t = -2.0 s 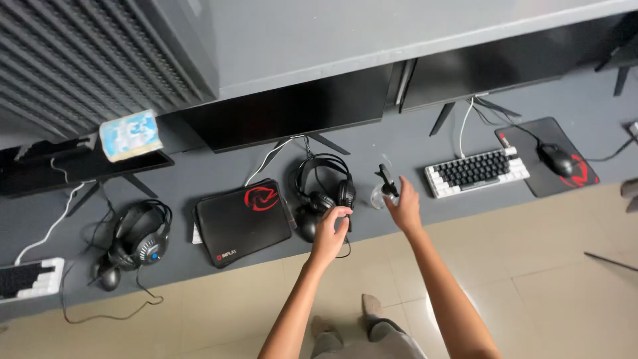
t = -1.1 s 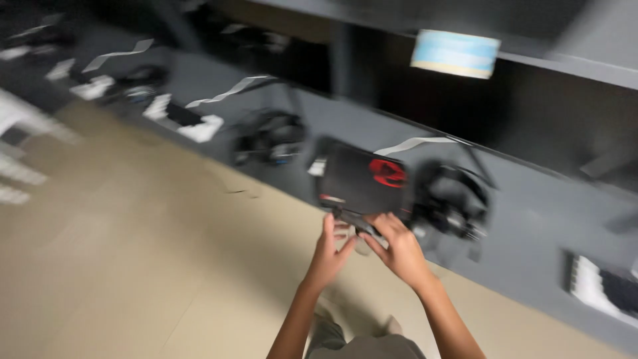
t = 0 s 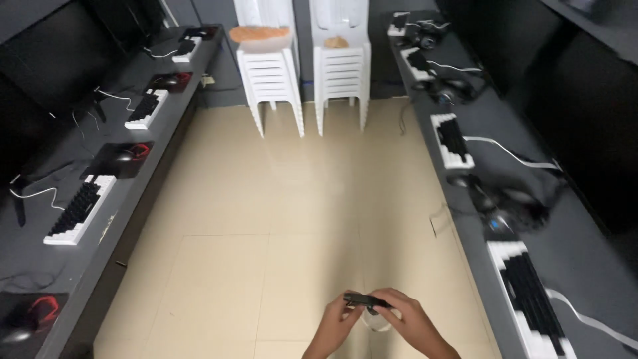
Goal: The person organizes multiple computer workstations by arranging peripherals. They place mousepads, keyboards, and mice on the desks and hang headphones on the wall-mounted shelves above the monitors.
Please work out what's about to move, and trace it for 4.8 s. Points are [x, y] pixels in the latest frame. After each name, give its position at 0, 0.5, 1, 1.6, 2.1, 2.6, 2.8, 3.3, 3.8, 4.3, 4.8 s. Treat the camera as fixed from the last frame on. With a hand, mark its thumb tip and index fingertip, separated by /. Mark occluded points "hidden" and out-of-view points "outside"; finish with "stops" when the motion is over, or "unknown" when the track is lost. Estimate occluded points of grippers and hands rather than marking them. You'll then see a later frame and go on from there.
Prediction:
black holder with clear suction base: [368, 303] [300, 301] [315, 214] [297, 137] [312, 111] [321, 115] [322, 112] [326, 107] [326, 107] hidden hidden
left hand: [362, 306]/[362, 302] [316, 306]/[318, 300] [327, 241]/[327, 235] [314, 179]/[316, 175] [331, 153]/[332, 149] [332, 155]/[332, 150] [332, 156]/[330, 145] [337, 157]/[334, 139] [370, 184]/[375, 166] [406, 264]/[422, 260] outside
right hand: [377, 307]/[372, 297] [328, 302]/[322, 293] [341, 238]/[337, 228] [325, 175]/[323, 168] [338, 148]/[334, 136] [343, 153]/[343, 149] [343, 155]/[343, 148] [346, 161]/[351, 147] [377, 181]/[391, 170] [417, 282]/[439, 280] outside

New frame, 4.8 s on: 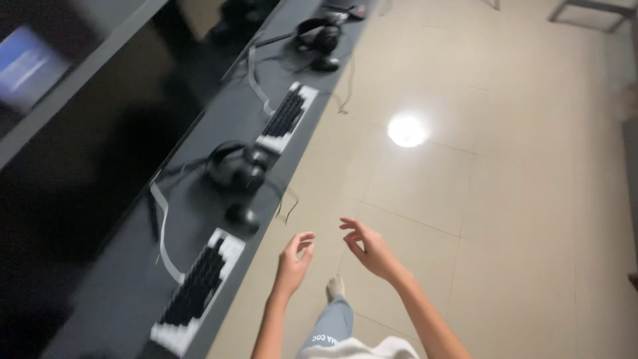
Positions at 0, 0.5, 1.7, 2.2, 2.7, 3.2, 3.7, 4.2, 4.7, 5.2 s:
black gaming headset: hidden [229, 106] [229, 106] [229, 106] [229, 106] [229, 106] [229, 106] [247, 109] [248, 106] [283, 100]
black mousepad with red logo: hidden [380, 19] [380, 19] [195, 178] [172, 185] [185, 165] [274, 40] [311, 70] [296, 78] [334, 16]
left hand: [312, 247]/[312, 236] [409, 220]/[410, 213] [242, 216]/[233, 215] [221, 229]/[209, 235] [208, 245]/[196, 253] [196, 222]/[200, 228] [242, 100]/[238, 107] [279, 96]/[258, 92] [278, 110]/[257, 116] [315, 107]/[294, 107]
right hand: [348, 241]/[343, 218] [423, 227]/[422, 207] [268, 188]/[263, 181] [250, 170]/[243, 153] [229, 182]/[228, 175] [234, 176]/[234, 178] [303, 74]/[297, 59] [325, 109]/[324, 106] [302, 135]/[297, 134] [309, 102]/[300, 100]

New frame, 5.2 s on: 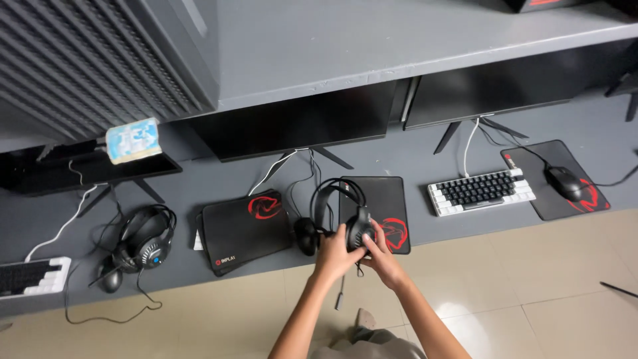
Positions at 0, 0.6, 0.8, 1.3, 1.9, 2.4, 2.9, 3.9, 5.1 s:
black gaming headset: [342, 214] [373, 231] [381, 226] [400, 164] outside outside [270, 80] stops
black mousepad with red logo: [380, 208] [380, 208] [380, 208] [380, 208] [380, 208] [380, 208] [380, 208] [336, 243] [325, 230]
left hand: [364, 247]/[348, 228] [389, 273]/[391, 240] [389, 277]/[347, 224] [410, 222]/[345, 155] outside outside [380, 214]/[383, 202] [311, 282]/[303, 276] [325, 273]/[323, 271]
right hand: [366, 236]/[369, 220] [415, 246]/[398, 245] [430, 235]/[401, 236] [420, 235]/[478, 160] outside outside [392, 192]/[381, 171] [371, 253]/[372, 246] [363, 261]/[366, 250]

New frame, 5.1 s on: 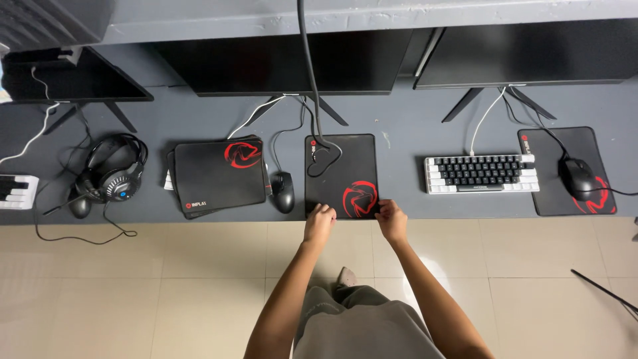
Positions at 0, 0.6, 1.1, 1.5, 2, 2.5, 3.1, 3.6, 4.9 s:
black mousepad with red logo: [341, 177] [346, 178] [378, 161] stops
stack of black mousepads: [219, 177] [219, 177] [219, 177] [219, 177] [219, 177] [219, 177] [219, 177] [290, 176] [207, 148]
black mousepad with red logo: [220, 176] [220, 176] [220, 176] [220, 176] [220, 176] [220, 176] [220, 176] [292, 175] [208, 145]
black wired mouse: [282, 191] [282, 191] [282, 191] [272, 169] [344, 164] [352, 155] [373, 159] stops
black and white keyboard: [168, 181] [168, 181] [168, 181] [168, 181] [168, 181] [168, 181] [168, 181] [168, 181] [271, 160]
left hand: [334, 220]/[332, 218] [336, 218]/[337, 218] [315, 207]/[314, 206] [287, 202]/[287, 199] [336, 200]/[337, 197] [346, 212]/[345, 199] [272, 189]/[263, 180] [277, 190]/[271, 193] [270, 186]/[264, 167]
right hand: [376, 213]/[381, 203] [381, 216]/[382, 207] [331, 210]/[331, 203] [307, 194]/[311, 165] [357, 186]/[371, 160] [352, 180]/[369, 153] [323, 185]/[330, 172] [339, 185]/[342, 178] [325, 196]/[321, 154]

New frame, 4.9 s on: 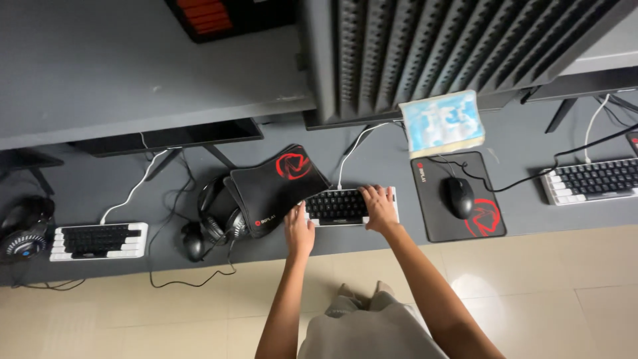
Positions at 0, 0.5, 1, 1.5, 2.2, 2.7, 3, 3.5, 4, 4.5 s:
black gaming headset: [219, 211] [219, 211] [219, 211] [219, 211] [219, 211] [343, 258] [357, 260] [378, 276] [420, 275] [504, 281]
black and white keyboard: [347, 206] [362, 211] [372, 210] [390, 220] outside stops
left hand: [310, 222]/[304, 204] [318, 218]/[303, 202] [319, 218]/[304, 204] [317, 224]/[303, 214] [311, 255]/[296, 256] [332, 255]/[299, 244] [335, 250]/[316, 247] [347, 261]/[330, 257] [379, 274]/[369, 266] [472, 318]/[434, 273]
right hand: [367, 229]/[360, 188] [379, 230]/[371, 190] [380, 229]/[372, 189] [370, 227]/[369, 191] [365, 226]/[362, 213] [343, 266]/[341, 254] [358, 274]/[355, 272] [381, 298]/[369, 290] [423, 311]/[444, 284] [501, 329]/[586, 287]

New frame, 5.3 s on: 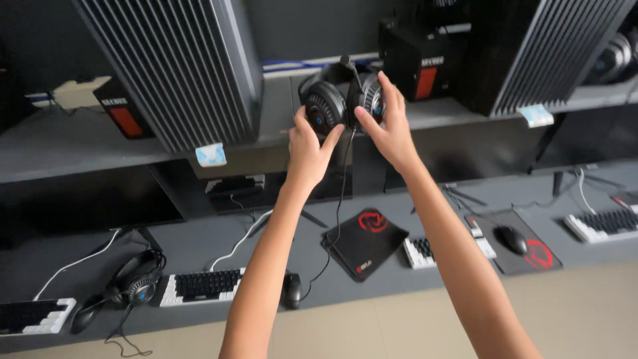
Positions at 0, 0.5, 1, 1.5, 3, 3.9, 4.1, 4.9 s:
black gaming headset: [342, 97] [320, 93] [288, 126] [288, 126] hidden hidden hidden hidden
stack of black mousepads: [364, 243] [364, 243] [364, 243] [351, 294] outside [248, 336] [239, 335] [239, 335]
black mousepad with red logo: [366, 242] [366, 242] [366, 242] [352, 293] outside [260, 335] [261, 336] outside
left hand: [342, 128]/[305, 103] [321, 125]/[287, 99] [348, 294]/[345, 287] [341, 343]/[342, 350] outside outside outside outside
right hand: [358, 111]/[383, 72] [345, 112]/[367, 74] [364, 274]/[356, 265] [389, 293]/[398, 278] outside [325, 346]/[331, 325] [318, 342]/[332, 328] outside

